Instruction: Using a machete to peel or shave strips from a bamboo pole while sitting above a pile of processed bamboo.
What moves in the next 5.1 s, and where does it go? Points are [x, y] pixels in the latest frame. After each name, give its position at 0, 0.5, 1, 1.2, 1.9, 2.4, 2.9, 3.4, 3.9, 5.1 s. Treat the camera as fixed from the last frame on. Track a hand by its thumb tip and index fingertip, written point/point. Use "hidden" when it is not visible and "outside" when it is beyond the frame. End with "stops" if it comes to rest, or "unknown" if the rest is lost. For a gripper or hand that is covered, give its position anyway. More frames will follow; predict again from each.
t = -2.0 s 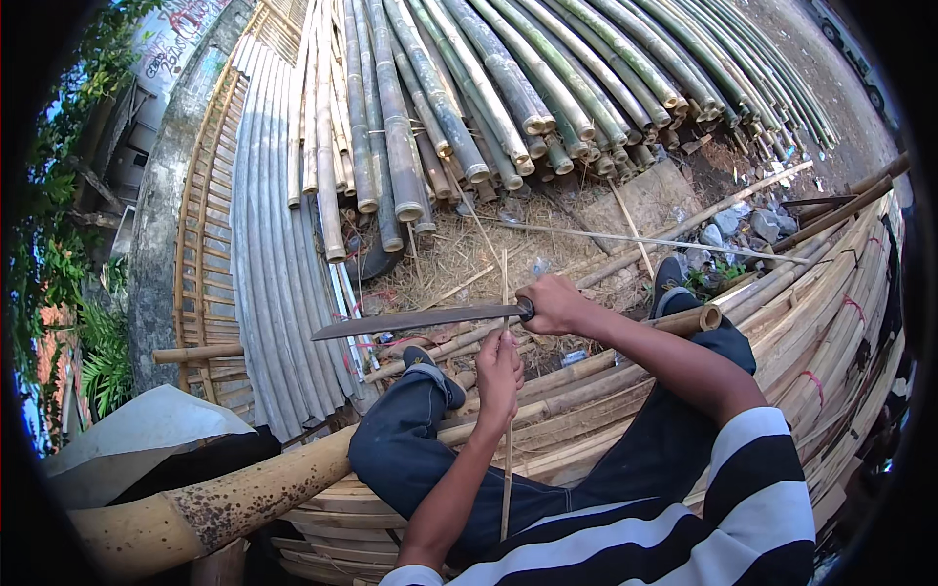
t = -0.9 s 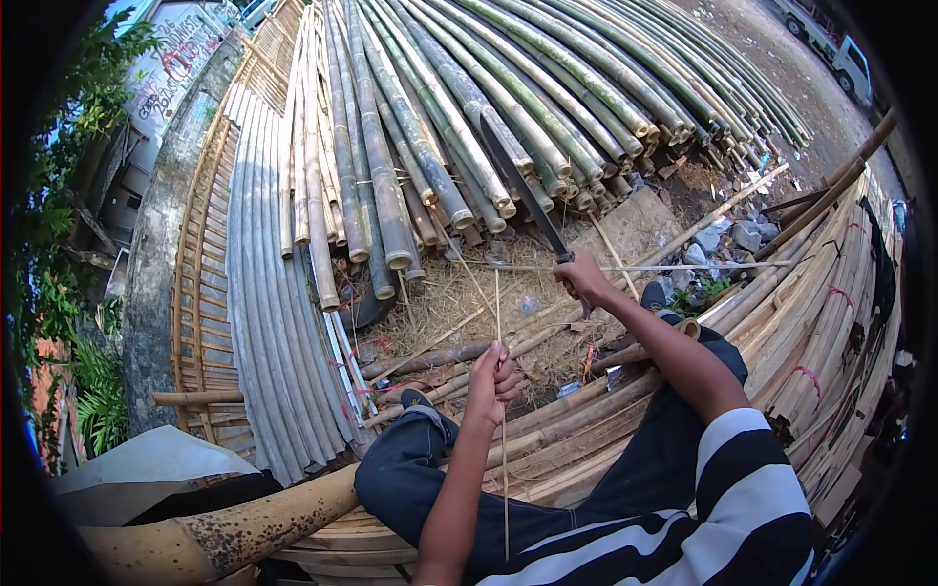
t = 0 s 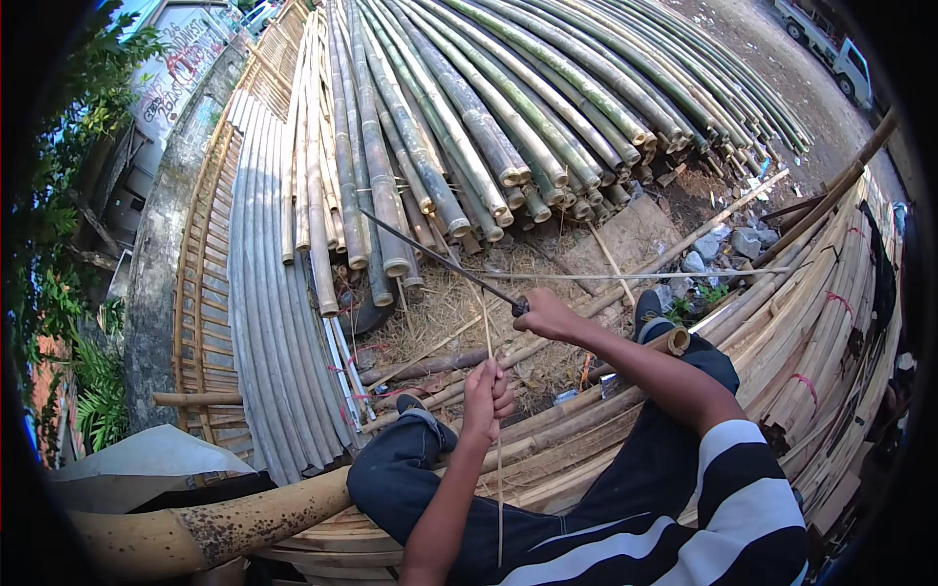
long dark machete: [456, 268] [467, 254] [431, 345] [470, 258] [482, 157] [555, 161] [518, 176] [431, 330] [482, 228] [440, 281]
thin pale bamboo strip: [497, 425] [494, 432] [499, 423] [497, 421] [497, 403] [517, 378] [513, 387] [501, 399] [494, 403] [501, 405]
left hand: [490, 358]/[498, 374] [492, 356]/[502, 369] [489, 360]/[500, 380] [485, 362]/[495, 384] [492, 318]/[508, 333] [514, 308]/[525, 322] [510, 313]/[525, 332] [496, 322]/[503, 342] [484, 331]/[486, 349] [488, 330]/[494, 350]
right hand: [522, 319]/[534, 320] [520, 328]/[528, 328] [520, 348]/[523, 340] [539, 299]/[545, 296] [534, 259]/[556, 258] [539, 257]/[566, 269] [537, 273]/[557, 281] [523, 329]/[531, 317] [535, 296]/[546, 294] [520, 326]/[529, 315]

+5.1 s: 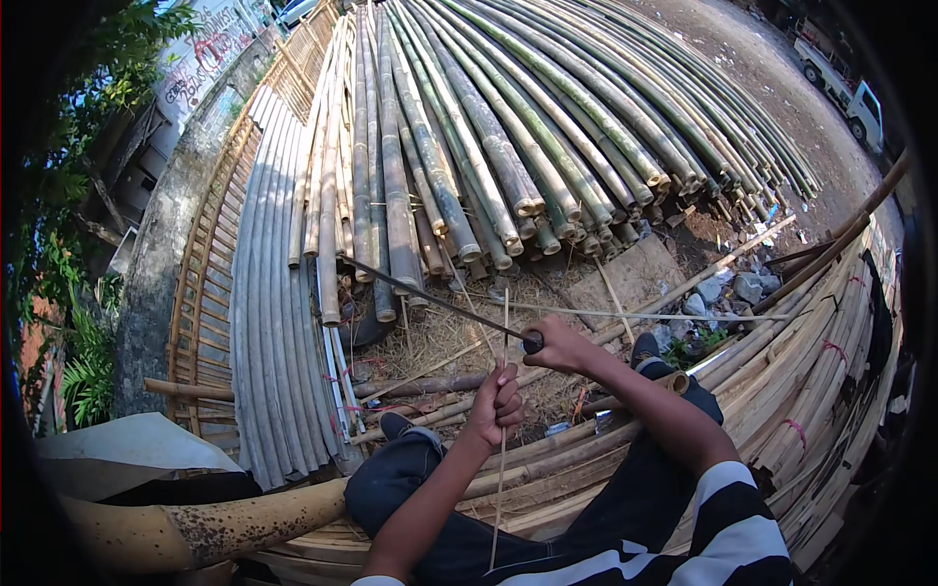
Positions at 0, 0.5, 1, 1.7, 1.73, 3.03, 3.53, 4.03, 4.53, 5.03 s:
long dark machete: [454, 308] [552, 221] [446, 340] [440, 346] [440, 350] [442, 347] [516, 238] [439, 343] [549, 221] [497, 250]
left hand: [497, 360]/[501, 381] [498, 359]/[504, 382] [506, 375]/[515, 398] [492, 367]/[504, 386] [494, 367]/[506, 387] [503, 366]/[513, 391] [495, 353]/[503, 377] [491, 360]/[501, 384] [489, 353]/[497, 377] [515, 377]/[525, 402]
right hand: [528, 359]/[537, 349] [567, 298]/[576, 304] [523, 355]/[530, 349] [516, 361]/[524, 350] [516, 362]/[524, 351] [522, 372]/[527, 360] [554, 314]/[565, 316] [517, 362]/[525, 352] [570, 303]/[582, 307] [548, 311]/[556, 312]

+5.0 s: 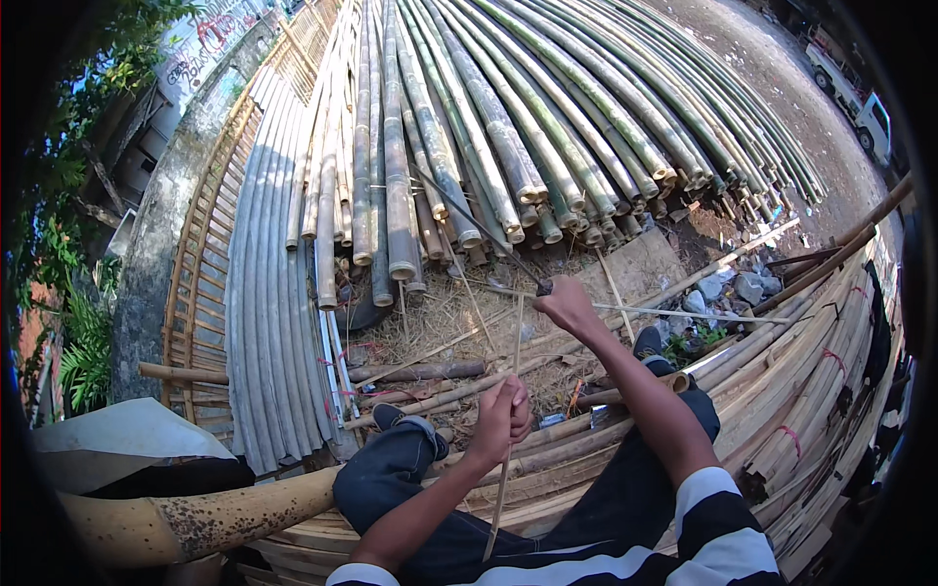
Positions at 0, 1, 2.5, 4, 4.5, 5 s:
long dark machete: [494, 242] [537, 224] [552, 210] [445, 313] [504, 211] [432, 315]
thin pale bamboo strip: [510, 435] [484, 428] [483, 434] hidden [484, 429] [492, 430]
left hand: [508, 374]/[517, 400] [483, 353]/[494, 375] [488, 359]/[493, 385] unknown
right hand: [545, 306]/[553, 307] [556, 309]/[565, 311] [562, 294]/[571, 302] [517, 337]/[529, 327] [535, 299]/[544, 300] [511, 347]/[520, 336]

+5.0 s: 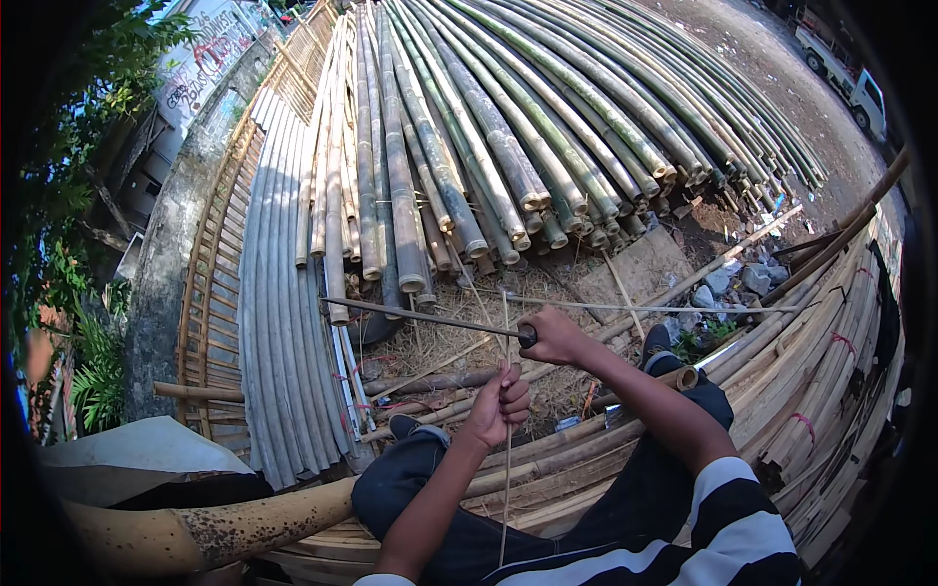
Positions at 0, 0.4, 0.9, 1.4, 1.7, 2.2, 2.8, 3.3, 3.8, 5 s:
long dark machete: [446, 321] [509, 241] [442, 321] [484, 258] [470, 251] [528, 244] [489, 265] [498, 255] [453, 324] [513, 228]
thin pale bamboo strip: [509, 431] [542, 445] [510, 430] [512, 438] [494, 428] [524, 442] [559, 459] [508, 429] [513, 430] [500, 419]
left hand: [500, 360]/[507, 383] [536, 386]/[541, 411] [502, 360]/[511, 383] [508, 365]/[514, 388] [484, 352]/[490, 376] [529, 377]/[532, 400] [555, 410]/[559, 432] [510, 351]/[518, 366] [512, 364]/[519, 373] [497, 359]/[507, 362]
right hand: [524, 349]/[532, 337] [550, 309]/[559, 311] [527, 351]/[535, 341] [548, 313]/[558, 309] [533, 324]/[544, 320] [564, 300]/[573, 303] [552, 315]/[560, 314] [555, 321]/[564, 321] [534, 354]/[542, 345] [545, 313]/[556, 313]

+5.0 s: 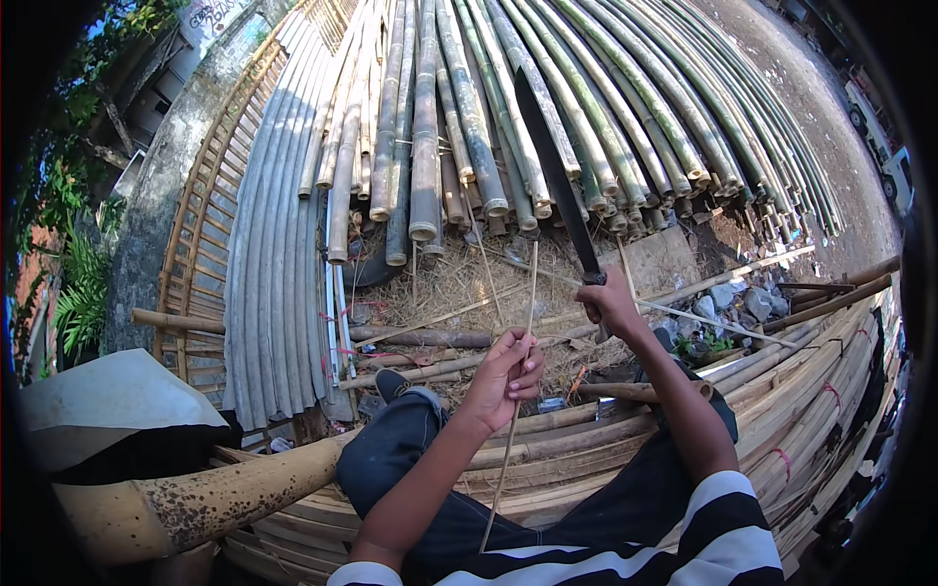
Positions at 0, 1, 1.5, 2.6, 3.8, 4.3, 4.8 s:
long dark machete: [561, 195] [483, 306] [584, 199] [583, 181] [500, 266] [499, 260] [507, 264]
thin pale bamboo strip: [517, 404] [528, 406] [522, 400] [522, 393] [527, 394] [518, 382] [526, 387]
left hand: [526, 337]/[534, 342] [537, 361]/[546, 379] [532, 344]/[541, 349] [534, 336]/[540, 355] [542, 369]/[549, 375] [514, 338]/[527, 356] [530, 362]/[533, 374]
right hand: [578, 294]/[589, 297] [554, 329]/[565, 320] [577, 284]/[584, 294] [584, 267]/[597, 278] [568, 316]/[577, 310] [562, 315]/[570, 307] [559, 314]/[569, 307]

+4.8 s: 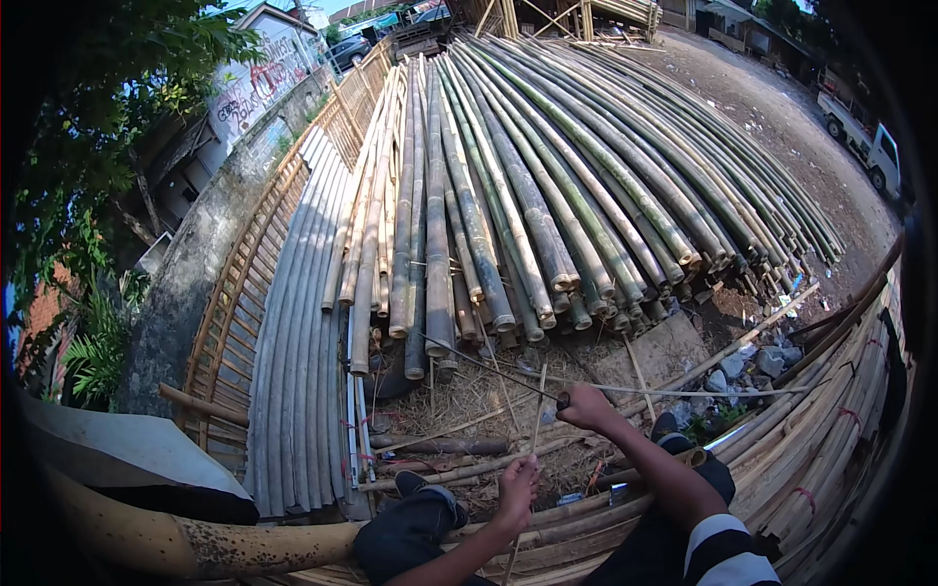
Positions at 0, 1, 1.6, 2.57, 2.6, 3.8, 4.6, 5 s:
long dark machete: [509, 375] [547, 330] [542, 334] [585, 285] [586, 285] [514, 497] [545, 455] [567, 442]
thin pale bamboo strip: [529, 476] [513, 466] [527, 486] [518, 486] [521, 491] [528, 584] stops
left hand: [531, 455]/[534, 466] [512, 438]/[517, 459] [526, 450]/[531, 469] [525, 438]/[537, 445] [526, 435]/[538, 444] [543, 554]/[546, 559] [542, 557]/[544, 561] [539, 549]/[550, 553]
right hand: [557, 414]/[566, 406] [563, 396]/[572, 400] [572, 400]/[580, 401] [594, 368]/[602, 378] [595, 367]/[603, 377] [568, 537]/[576, 531] [578, 514]/[585, 513] [584, 506]/[593, 509]

